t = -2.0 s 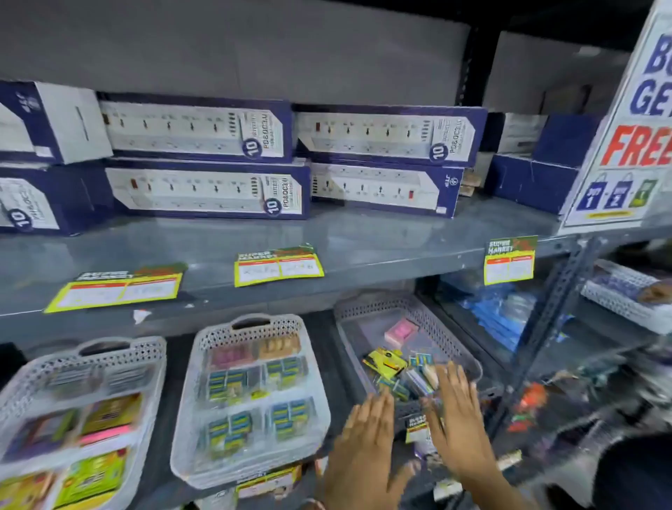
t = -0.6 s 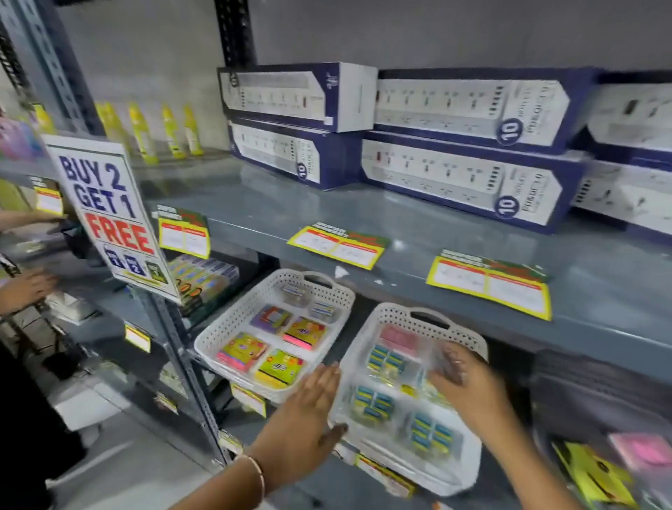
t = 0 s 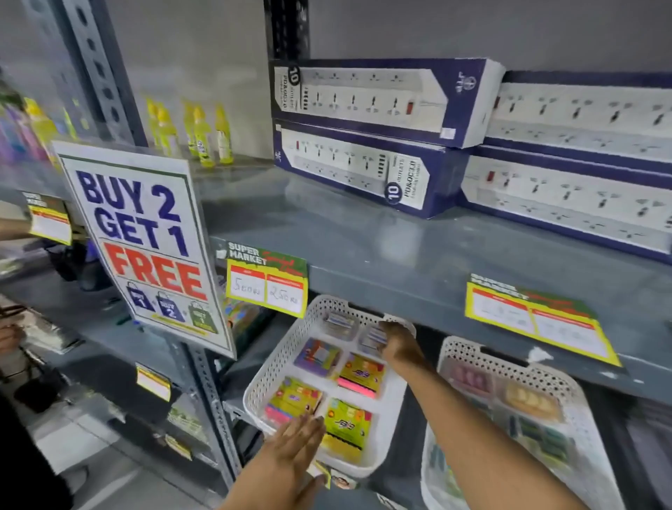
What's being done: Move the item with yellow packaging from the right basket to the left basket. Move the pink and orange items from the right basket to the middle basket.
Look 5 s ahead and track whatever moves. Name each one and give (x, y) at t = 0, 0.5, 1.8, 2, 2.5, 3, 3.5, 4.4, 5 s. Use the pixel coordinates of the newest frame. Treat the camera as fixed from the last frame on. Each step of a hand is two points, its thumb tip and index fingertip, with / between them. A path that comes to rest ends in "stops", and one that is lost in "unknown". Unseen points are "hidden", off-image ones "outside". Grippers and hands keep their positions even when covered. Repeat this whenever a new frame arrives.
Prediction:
clear pack of orange items: hidden hidden outside outside outside (582, 407) (529, 394) (539, 399) (539, 399)
left hand: (323, 468)/(323, 432) (324, 468)/(322, 435) outside outside outside outside/(493, 484) outside/(477, 491) outside outside
right hand: (382, 347)/(376, 332) (378, 340)/(372, 334) outside outside outside (591, 431)/(589, 419) (540, 414)/(534, 391) (608, 428)/(606, 398) outside

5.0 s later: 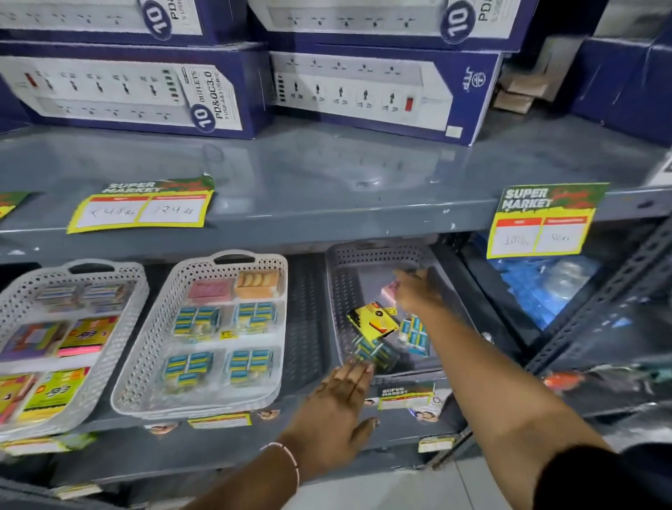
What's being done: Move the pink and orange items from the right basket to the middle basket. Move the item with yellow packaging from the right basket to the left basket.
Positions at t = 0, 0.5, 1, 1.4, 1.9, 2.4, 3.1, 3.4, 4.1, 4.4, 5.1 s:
clear pack of pink items: (391, 292) (371, 271) (235, 261) (188, 287) (196, 286) (196, 287) (209, 286) stops
yellow and black sticky note pack: (373, 321) (373, 321) (373, 321) (373, 321) (373, 321) (373, 321) (373, 321) (366, 316) (349, 295) (135, 323) (46, 392)
left hand: (374, 421)/(367, 371) (311, 400)/(301, 349) (145, 414)/(140, 366) (137, 416)/(149, 388) (144, 420)/(148, 381) (144, 420)/(147, 378) (195, 413)/(196, 370) (340, 422)/(342, 373) (269, 414)/(264, 359) (43, 444)/(53, 379) outside
right hand: (398, 288)/(395, 275) (364, 270)/(383, 261) (225, 249)/(242, 244) (178, 289)/(180, 279) (190, 297)/(187, 282) (194, 289)/(187, 273) (236, 290)/(239, 266) (352, 332)/(374, 323) (329, 321)/(352, 300) (133, 361)/(147, 328) (50, 416)/(61, 370)

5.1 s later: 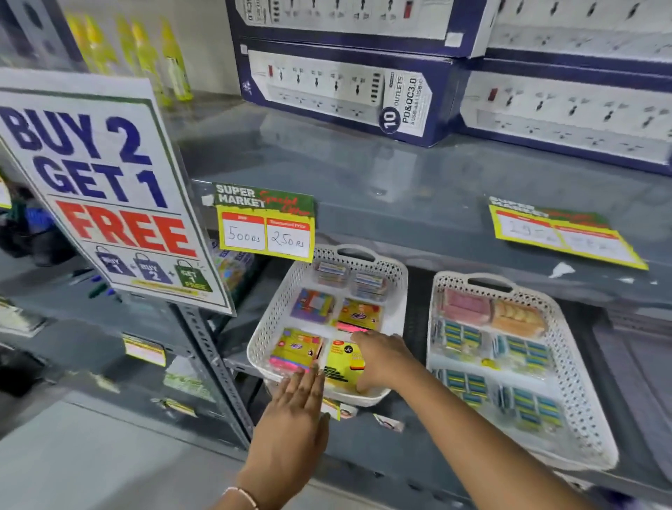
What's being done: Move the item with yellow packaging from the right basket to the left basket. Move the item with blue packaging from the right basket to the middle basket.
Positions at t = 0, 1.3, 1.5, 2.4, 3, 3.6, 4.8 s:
clear pack of blue erasers: hidden outside outside (462, 384) (455, 384) (468, 388) (468, 388)
clear pack of blue erasers: outside outside outside outside outside outside (529, 408)
left hand: (323, 421)/(314, 385) outside outside (472, 464)/(445, 419) (480, 451)/(441, 418) outside (507, 476)/(466, 433)
right hand: (359, 389)/(356, 347) outside outside (476, 413)/(462, 363) (472, 418)/(462, 374) outside (580, 415)/(549, 389)

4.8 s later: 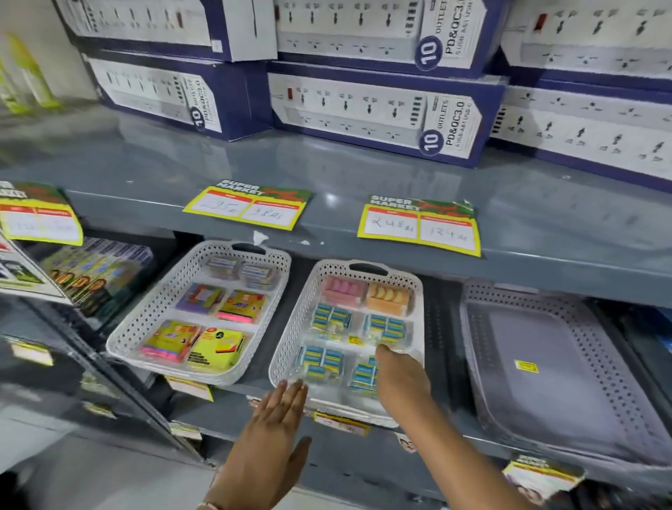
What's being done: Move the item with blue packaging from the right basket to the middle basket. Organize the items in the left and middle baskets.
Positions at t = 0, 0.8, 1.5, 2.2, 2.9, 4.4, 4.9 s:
left hand: (311, 432)/(299, 400) (186, 298)/(187, 316) (203, 305)/(210, 321) (217, 276)/(228, 296) (203, 298)/(212, 318) (206, 341)/(222, 307) (319, 397)/(331, 354)
right hand: (398, 376)/(383, 357) (229, 320)/(228, 320) (211, 312)/(213, 321) (254, 282)/(263, 300) (225, 298)/(241, 317) (250, 321)/(245, 306) (360, 409)/(368, 356)

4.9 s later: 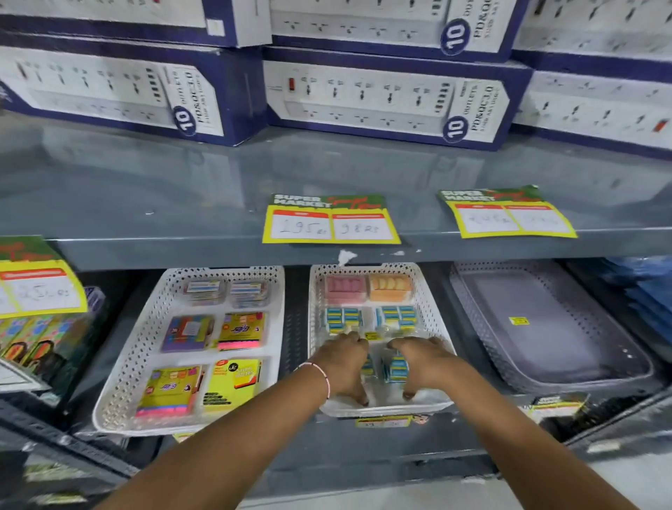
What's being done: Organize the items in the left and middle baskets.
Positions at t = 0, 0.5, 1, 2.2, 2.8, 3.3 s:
clear pack of blue erasers: (362, 367) (354, 367) (355, 368) (346, 368) stops
left hand: (364, 403)/(360, 356) (352, 399)/(346, 364) (348, 391)/(347, 367) (351, 345)/(355, 305) (348, 350)/(351, 312) (351, 335)/(363, 302)
right hand: (406, 402)/(392, 349) (409, 400)/(394, 352) (408, 393)/(394, 351) (398, 342)/(389, 307) (404, 342)/(395, 313) (391, 317)/(387, 300)

